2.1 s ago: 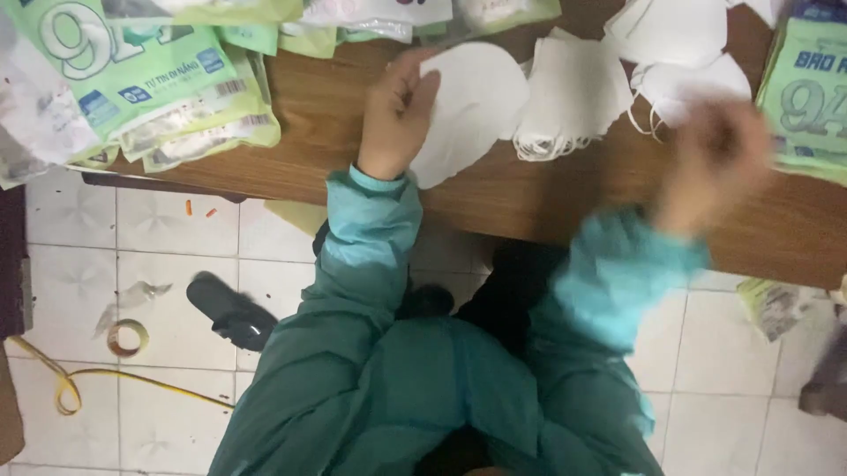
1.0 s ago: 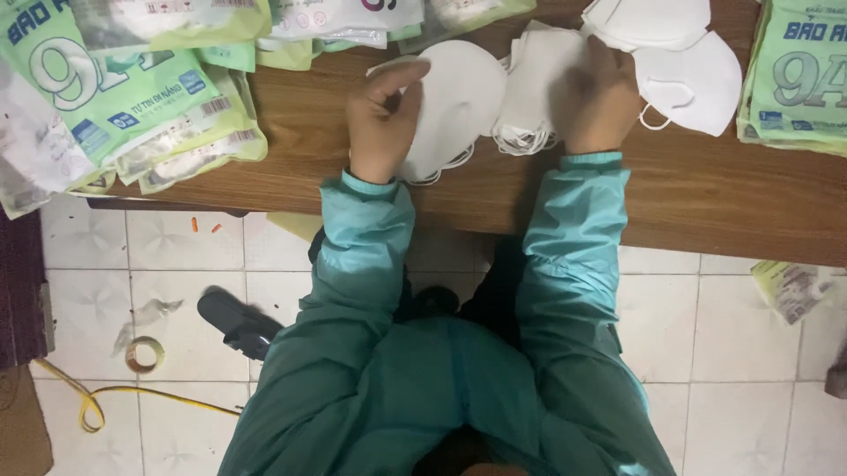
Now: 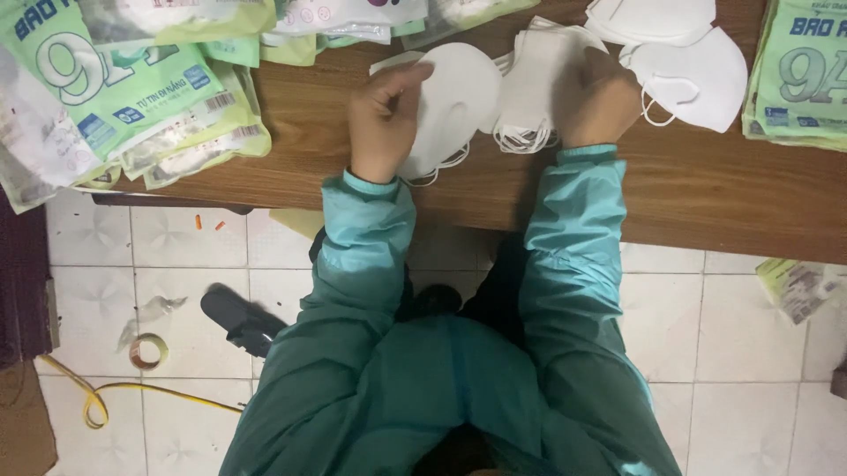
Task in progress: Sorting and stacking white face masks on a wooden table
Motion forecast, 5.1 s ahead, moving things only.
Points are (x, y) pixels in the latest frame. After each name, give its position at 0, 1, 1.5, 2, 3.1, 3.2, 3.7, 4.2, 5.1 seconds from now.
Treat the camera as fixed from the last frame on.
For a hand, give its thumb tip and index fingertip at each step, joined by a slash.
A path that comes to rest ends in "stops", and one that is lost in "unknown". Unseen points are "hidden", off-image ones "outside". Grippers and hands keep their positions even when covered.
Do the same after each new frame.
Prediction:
stack of white face masks: (445, 106) (453, 106) (454, 107) (455, 107) (459, 124) (459, 124) (467, 119) (459, 117) (461, 108)
white face mask: (548, 77) (556, 76) (549, 83) (548, 82) (483, 123) (491, 118) (477, 118) hidden hidden
white face mask: hidden hidden hidden hidden hidden hidden (551, 79) (551, 79) (543, 112)
left hand: (415, 78)/(431, 71) (416, 80)/(434, 72) (420, 81)/(438, 73) (418, 81)/(436, 71) (443, 86)/(450, 83) (445, 83)/(451, 82) (438, 82)/(447, 86) (420, 76)/(427, 86) (428, 72)/(437, 64)
right hand: (578, 69)/(587, 88) (593, 70)/(614, 46) (584, 77)/(587, 60) (591, 85)/(592, 75) (512, 90)/(522, 90) (524, 84)/(536, 82) (558, 68)/(559, 70) (561, 86)/(598, 54) (584, 73)/(599, 69)

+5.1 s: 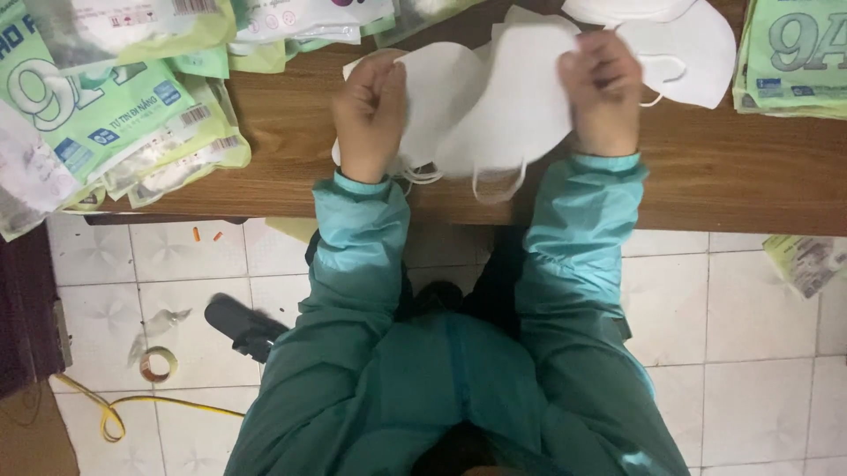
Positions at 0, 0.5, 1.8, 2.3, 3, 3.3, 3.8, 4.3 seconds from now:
stack of white face masks: (434, 103) (447, 112) (437, 104) (427, 96) (451, 110) (452, 110) (424, 93) (427, 94)
white face mask: (521, 100) (463, 109) hidden hidden hidden hidden hidden hidden
white face mask: hidden (539, 55) (539, 55) (534, 71) (458, 108) (457, 109) hidden hidden
left hand: (397, 68)/(406, 59) (419, 79)/(423, 66) (401, 70)/(409, 59) (397, 68)/(403, 56) (416, 74)/(423, 63) (416, 75)/(425, 64) (376, 62)/(381, 48) (384, 65)/(386, 51)
right hand: (560, 57)/(574, 52) (502, 67)/(509, 71) (553, 58)/(561, 45) (582, 43)/(591, 43) (492, 72)/(501, 74) (490, 74)/(494, 74) (543, 71)/(571, 38) (540, 71)/(602, 16)

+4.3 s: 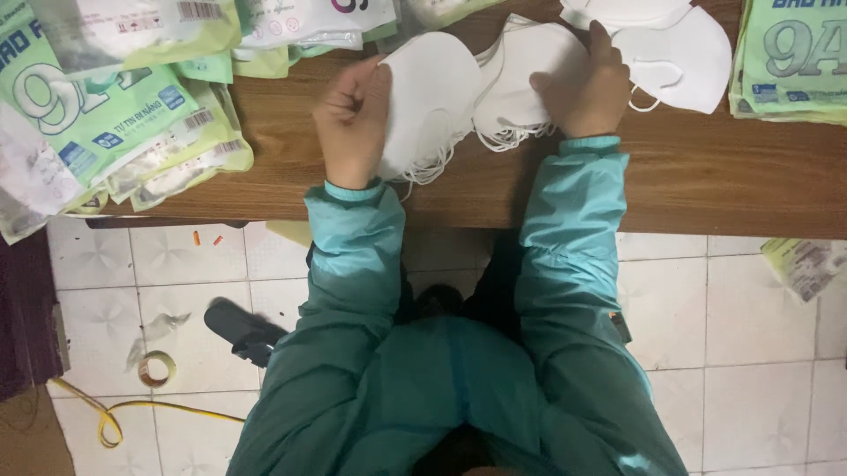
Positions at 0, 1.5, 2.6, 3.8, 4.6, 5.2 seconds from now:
stack of white face masks: (426, 100) (449, 116) (430, 102) (449, 110) (434, 104) (432, 105)
white face mask: (529, 74) (449, 114) hidden hidden hidden hidden
white face mask: hidden (557, 53) (548, 63) (454, 110) hidden hidden
left hand: (384, 72)/(386, 58) (416, 84)/(418, 70) (397, 75)/(395, 59) (416, 83)/(417, 68) (401, 75)/(407, 62) (399, 76)/(405, 67)
right hand: (537, 78)/(597, 23) (481, 78)/(490, 81) (591, 37)/(595, 39) (487, 71)/(495, 76) (540, 75)/(569, 24) (565, 49)/(571, 33)

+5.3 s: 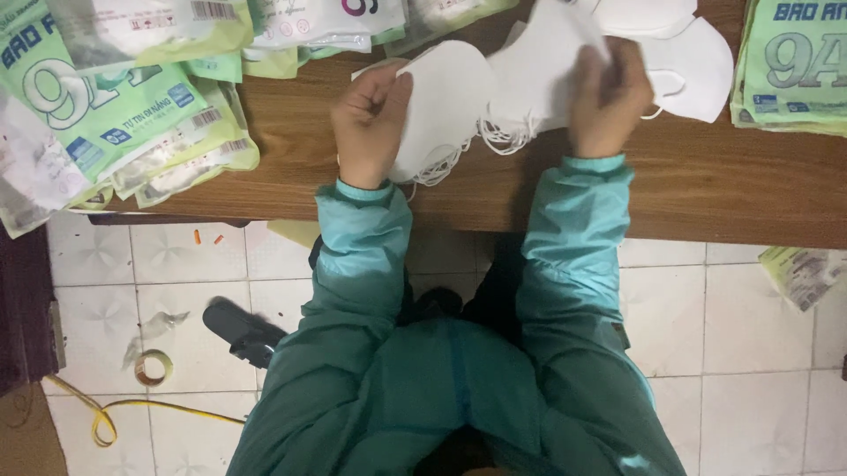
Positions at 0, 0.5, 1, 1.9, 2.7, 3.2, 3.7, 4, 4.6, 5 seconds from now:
stack of white face masks: (439, 108) (435, 104) (457, 115) (464, 122) (440, 97) (432, 94) (460, 115) (465, 117) (458, 111) (458, 107)
white face mask: (545, 63) (502, 115) (464, 123) hidden hidden hidden hidden hidden hidden hidden
white face mask: hidden hidden (544, 60) (544, 60) (544, 60) (563, 76) (472, 112) (470, 117) hidden hidden
left hand: (407, 80)/(410, 70) (415, 81)/(419, 70) (428, 88)/(427, 76) (446, 104)/(441, 53) (403, 79)/(407, 61) (397, 76)/(398, 59) (431, 94)/(443, 76) (440, 99)/(450, 84) (424, 89)/(434, 91) (423, 88)/(434, 79)
right hand: (593, 48)/(590, 51) (533, 80)/(544, 71) (493, 86)/(500, 89) (478, 99)/(489, 83) (561, 83)/(583, 38) (613, 53)/(631, 61) (517, 76)/(528, 79) (502, 83)/(514, 86) (538, 67)/(564, 32) (544, 89)/(577, 47)

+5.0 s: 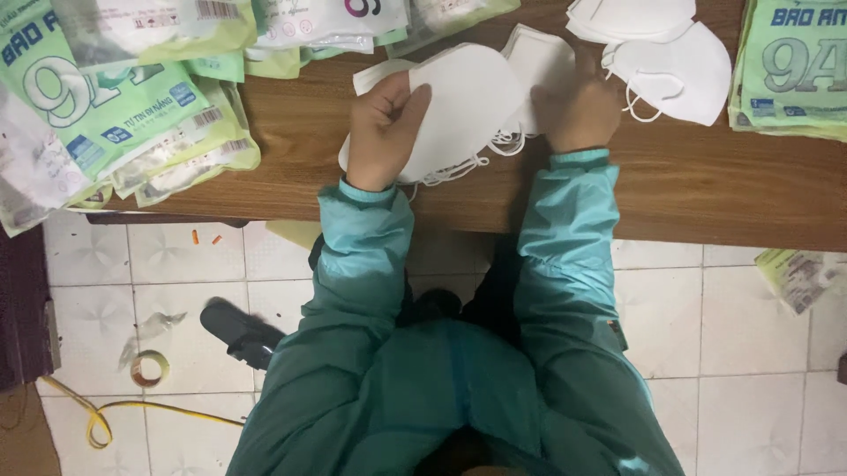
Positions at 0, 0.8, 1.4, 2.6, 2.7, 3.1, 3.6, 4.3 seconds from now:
stack of white face masks: (461, 108) (453, 106) (445, 103) (437, 98) (441, 99) (468, 119) (466, 130) (466, 116)
white face mask: (536, 73) (536, 73) (536, 73) (565, 76) (533, 100) (471, 122) (466, 135) hidden
left hand: (426, 90)/(436, 81) (419, 87)/(431, 78) (413, 84)/(422, 77) (402, 78)/(409, 62) (413, 83)/(405, 110) (433, 100)/(443, 89) (444, 110)/(454, 111) (437, 102)/(448, 80)
right hand: (544, 92)/(578, 51) (550, 86)/(578, 44) (548, 88)/(571, 53) (610, 58)/(634, 31) (564, 76)/(577, 63) (495, 99)/(508, 95) (482, 110)/(488, 103) (505, 81)/(508, 78)

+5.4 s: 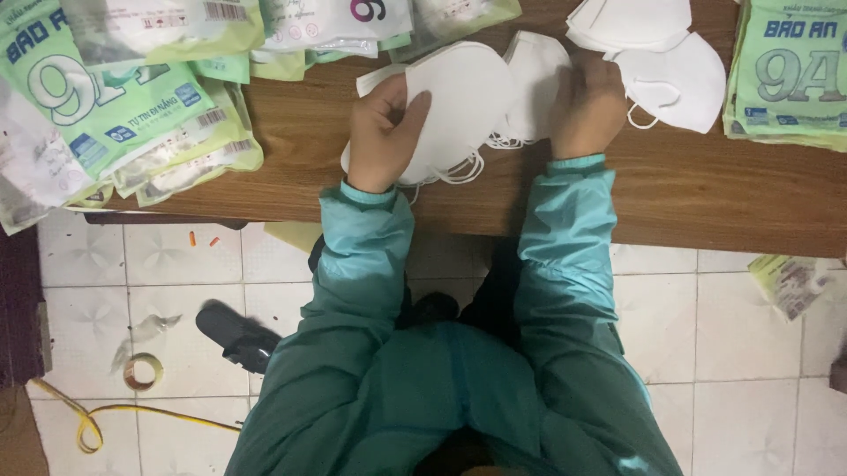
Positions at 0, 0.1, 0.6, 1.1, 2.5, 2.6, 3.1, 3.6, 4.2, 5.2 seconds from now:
stack of white face masks: (458, 108) (458, 108) (455, 106) (445, 103) (475, 127) (474, 127) (455, 102) (456, 105) (451, 104) (442, 100)
white face mask: (535, 79) (535, 79) (535, 79) (581, 59) (478, 129) (477, 129) hidden hidden hidden hidden
white face mask: hidden hidden hidden (534, 68) (534, 68) (534, 68) (534, 68) (534, 68) (534, 68) (489, 127)
left hand: (425, 93)/(432, 80) (425, 93)/(431, 77) (423, 93)/(430, 80) (415, 89)/(422, 67) (454, 108)/(469, 89) (467, 117)/(470, 91) (411, 86)/(399, 115) (416, 84)/(423, 74) (416, 86)/(419, 100) (421, 91)/(439, 78)
right hand: (566, 71)/(574, 58) (553, 75)/(570, 59) (545, 95)/(564, 67) (622, 56)/(628, 55) (494, 93)/(507, 91) (494, 92)/(510, 90) (530, 87)/(544, 67) (537, 93)/(542, 84) (538, 85)/(570, 41) (524, 88)/(531, 87)

